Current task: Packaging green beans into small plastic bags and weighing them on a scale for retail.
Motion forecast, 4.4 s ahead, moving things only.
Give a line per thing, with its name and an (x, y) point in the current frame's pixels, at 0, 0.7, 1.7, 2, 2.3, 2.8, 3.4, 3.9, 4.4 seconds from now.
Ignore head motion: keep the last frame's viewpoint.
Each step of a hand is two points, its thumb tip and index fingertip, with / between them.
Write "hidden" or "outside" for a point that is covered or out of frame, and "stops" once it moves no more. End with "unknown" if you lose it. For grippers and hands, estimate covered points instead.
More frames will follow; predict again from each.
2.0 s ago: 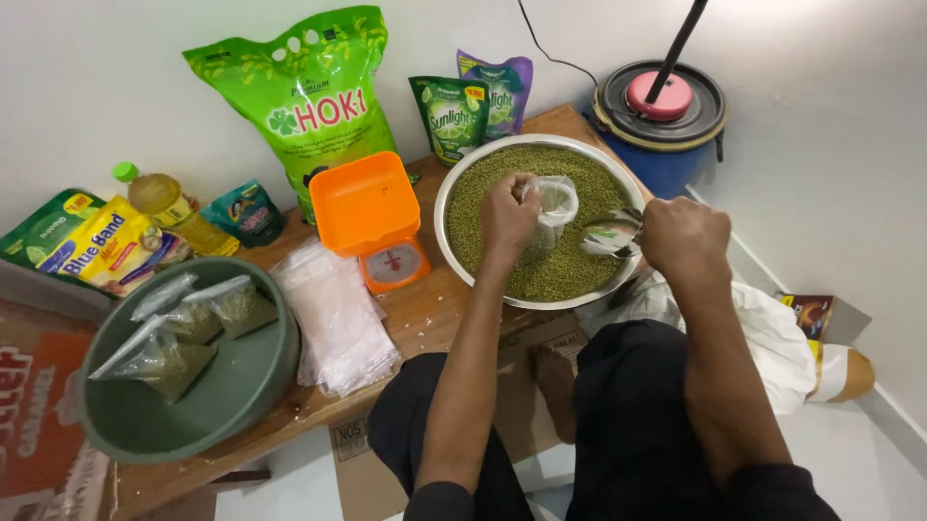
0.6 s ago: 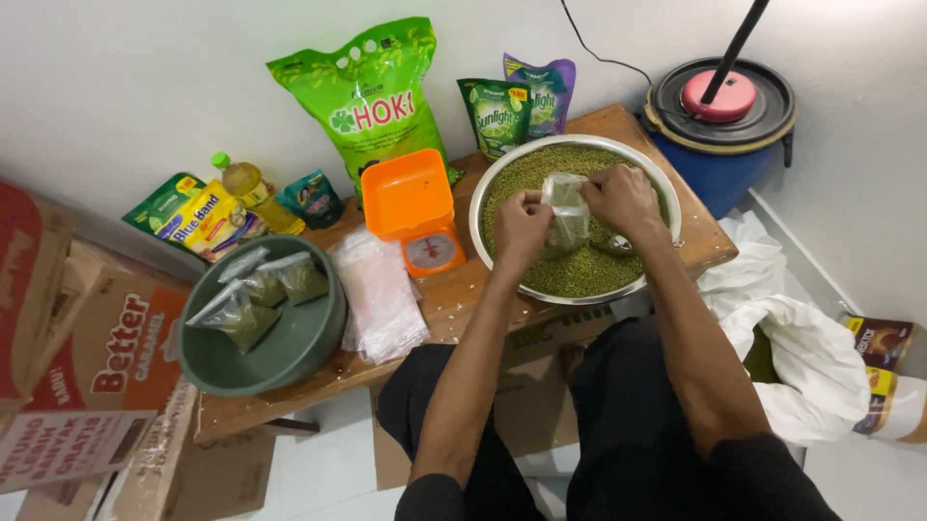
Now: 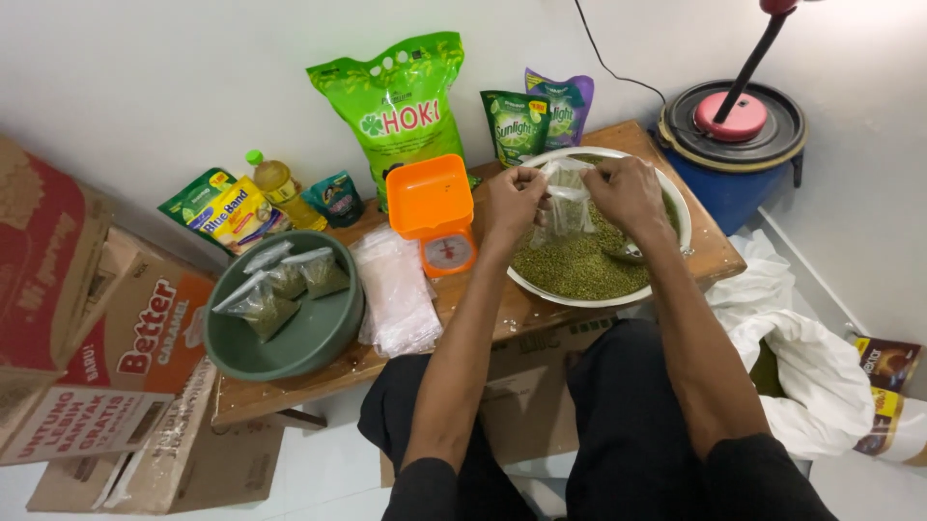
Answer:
small clear plastic bag of mung beans: (565, 200) (503, 180) (412, 179) (411, 178) (411, 175) stops
left hand: (541, 180)/(542, 182) (463, 158)/(465, 161) (379, 162)/(380, 164) (370, 162)/(371, 165) (344, 206)/(347, 208) (356, 260)/(360, 262) (344, 282)/(352, 281) (350, 212)/(357, 211) (362, 147)/(370, 157)
right hand: (586, 179)/(594, 194) (517, 153)/(529, 170) (404, 152)/(432, 176) (409, 148)/(442, 180) (455, 180)/(459, 188) (484, 218)/(484, 232) (473, 231)/(469, 243) (448, 188)/(446, 196) (414, 132)/(424, 166)

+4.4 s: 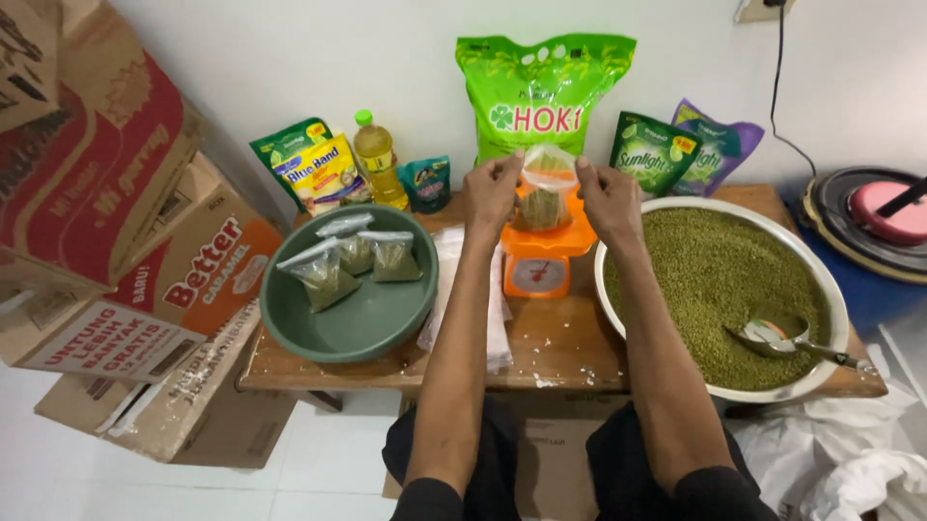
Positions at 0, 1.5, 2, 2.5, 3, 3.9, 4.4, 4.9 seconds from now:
small clear plastic bag of mung beans: (545, 190) (663, 239) (708, 286) (726, 308) (738, 308) (736, 306) (741, 305) (751, 307)
metal scoop: (776, 337) (776, 337) (776, 337) (776, 337) (795, 358) (834, 339) (849, 335) (917, 342)
left hand: (518, 157)/(517, 168) (671, 198)/(659, 211) (730, 263)/(717, 244) (751, 278)/(752, 290) (768, 279)/(764, 284) (769, 275)/(762, 281) (770, 273)/(763, 281) (775, 282)/(772, 281)
right hand: (587, 157)/(578, 196) (729, 216)/(715, 243) (785, 265)/(768, 278) (804, 299)/(791, 295) (840, 373)/(832, 374) (912, 380)/(897, 376) outside/(918, 382) outside

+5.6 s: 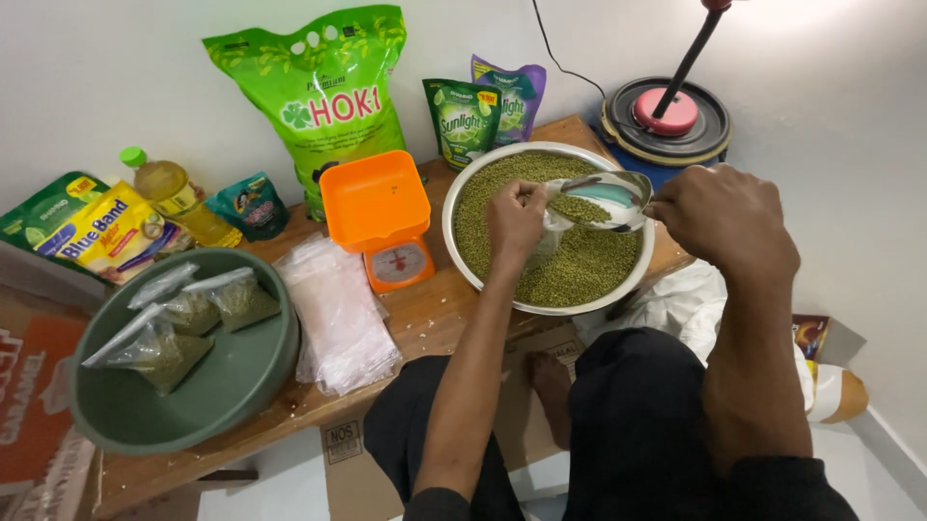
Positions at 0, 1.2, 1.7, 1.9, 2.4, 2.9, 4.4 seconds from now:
small clear plastic bag of mung beans: (547, 227) (557, 214) (559, 214) (555, 211) (542, 200) (535, 193) (351, 180)
metal scoop: (605, 201) (614, 244) (598, 243) (590, 238) stops
left hand: (546, 191)/(546, 196) (542, 195)/(538, 183) (550, 200)/(543, 188) (561, 202)/(541, 191) (515, 168)/(519, 165) (518, 162)/(515, 162) (316, 153)/(316, 152)
right hand: (652, 211)/(671, 216) (651, 239)/(654, 242) (630, 237)/(631, 233) (573, 189)/(577, 197) (564, 177)/(568, 187) (561, 173)/(564, 186) (376, 152)/(390, 170)

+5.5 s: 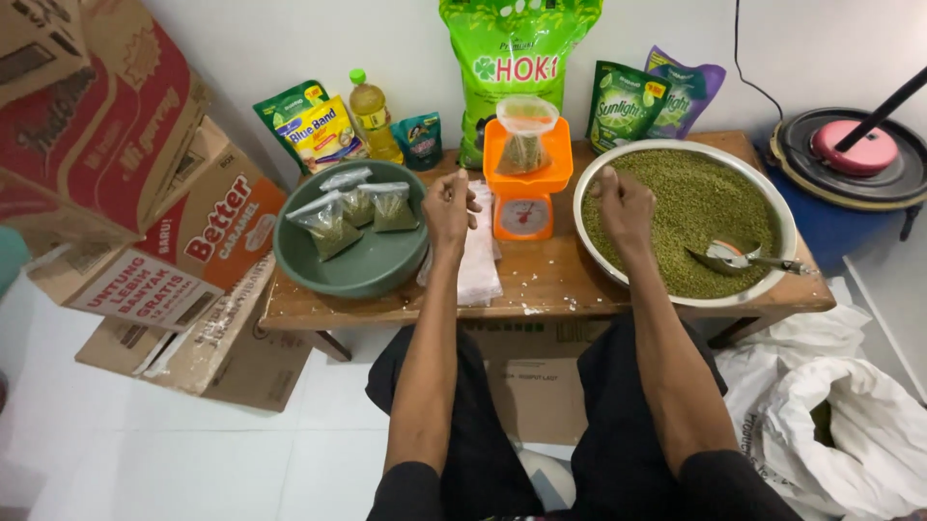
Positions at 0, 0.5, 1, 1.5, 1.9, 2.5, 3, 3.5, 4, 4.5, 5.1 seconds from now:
small clear plastic bag of mung beans: (524, 139) (524, 139) (524, 139) (524, 135) (523, 131) (531, 126) (581, 135) (657, 175) (694, 215) (716, 226) (711, 225)
metal scoop: (733, 258) (733, 258) (733, 258) (733, 258) (733, 258) (733, 258) (733, 258) (733, 258) (733, 258) (733, 258) (757, 268)
left hand: (463, 172)/(467, 180) (458, 208)/(461, 213) (476, 179)/(474, 179) (498, 108)/(486, 113) (506, 112)/(506, 107) (511, 95)/(515, 97) (568, 91)/(570, 95) (661, 141)/(634, 147) (701, 169)/(696, 178) (729, 182)/(725, 199) (728, 187)/(720, 199)
right hand: (609, 167)/(592, 191) (610, 197)/(597, 219) (590, 195)/(584, 198) (574, 117)/(563, 132) (543, 99)/(549, 138) (556, 99)/(550, 125) (623, 98)/(609, 112) (697, 132)/(681, 165) (732, 175)/(725, 197) (767, 212)/(762, 221) (795, 276)/(799, 271)

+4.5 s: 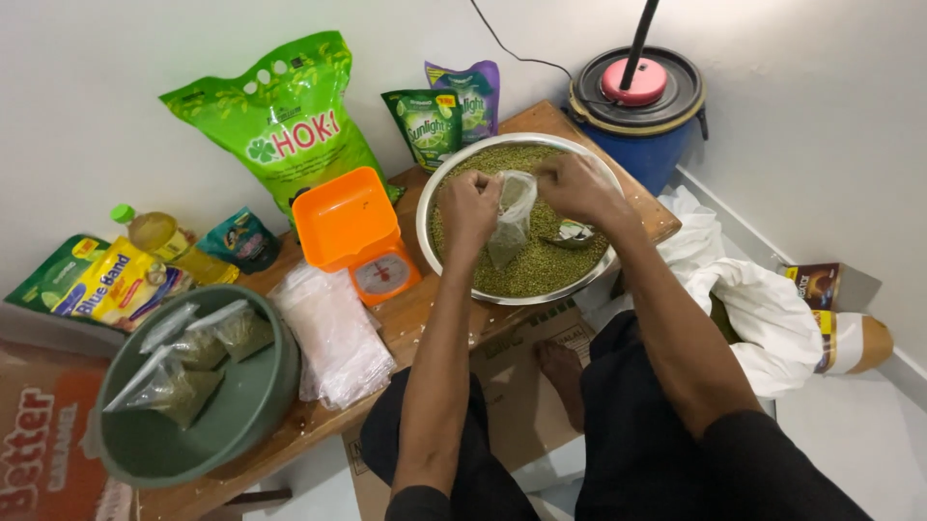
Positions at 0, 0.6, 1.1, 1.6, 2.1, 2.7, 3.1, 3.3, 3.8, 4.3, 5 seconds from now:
small clear plastic bag of mung beans: (510, 217) (508, 216) (507, 217) (508, 216) (507, 220) (501, 231) (497, 232) (503, 230) (509, 222) (501, 221) (488, 219)
metal scoop: (574, 233) (574, 226) (579, 210) (575, 187) (591, 177) (560, 187) (545, 185) (551, 184) (589, 226) (568, 237) (551, 232)
left hand: (493, 178)/(499, 194) (497, 182)/(498, 194) (494, 182)/(496, 194) (491, 178)/(494, 190) (492, 181)/(490, 192) (488, 183)/(489, 200) (481, 188)/(490, 203) (494, 194)/(494, 190) (509, 210)/(494, 191) (488, 208)/(480, 188) (460, 195)/(454, 187)
right hand: (541, 187)/(544, 194) (599, 223)/(601, 216) (616, 212)/(616, 215) (618, 200)/(613, 203) (636, 197)/(641, 192) (595, 199)/(611, 203) (589, 190)/(597, 194) (587, 190)/(600, 188) (617, 220)/(624, 222) (563, 221)/(581, 211) (501, 186)/(513, 195)

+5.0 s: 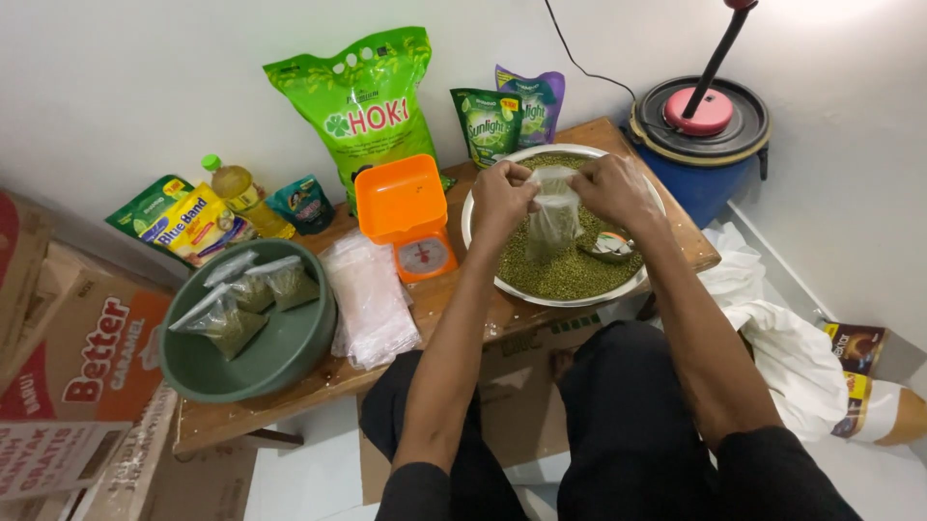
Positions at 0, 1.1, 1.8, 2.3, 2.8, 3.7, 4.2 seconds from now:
small clear plastic bag of mung beans: (552, 214) (455, 177) (380, 174) stops
left hand: (533, 186)/(527, 177) (419, 143)/(417, 134) (349, 150)/(351, 143) (346, 139)/(335, 141) (326, 218)/(338, 225) (331, 241)/(343, 247) (347, 153)/(342, 161)
right hand: (572, 185)/(581, 196) (478, 142)/(497, 164) (396, 147)/(414, 162) (375, 142)/(410, 168) (442, 198)/(447, 202) (461, 213)/(460, 214) (411, 150)/(413, 163)

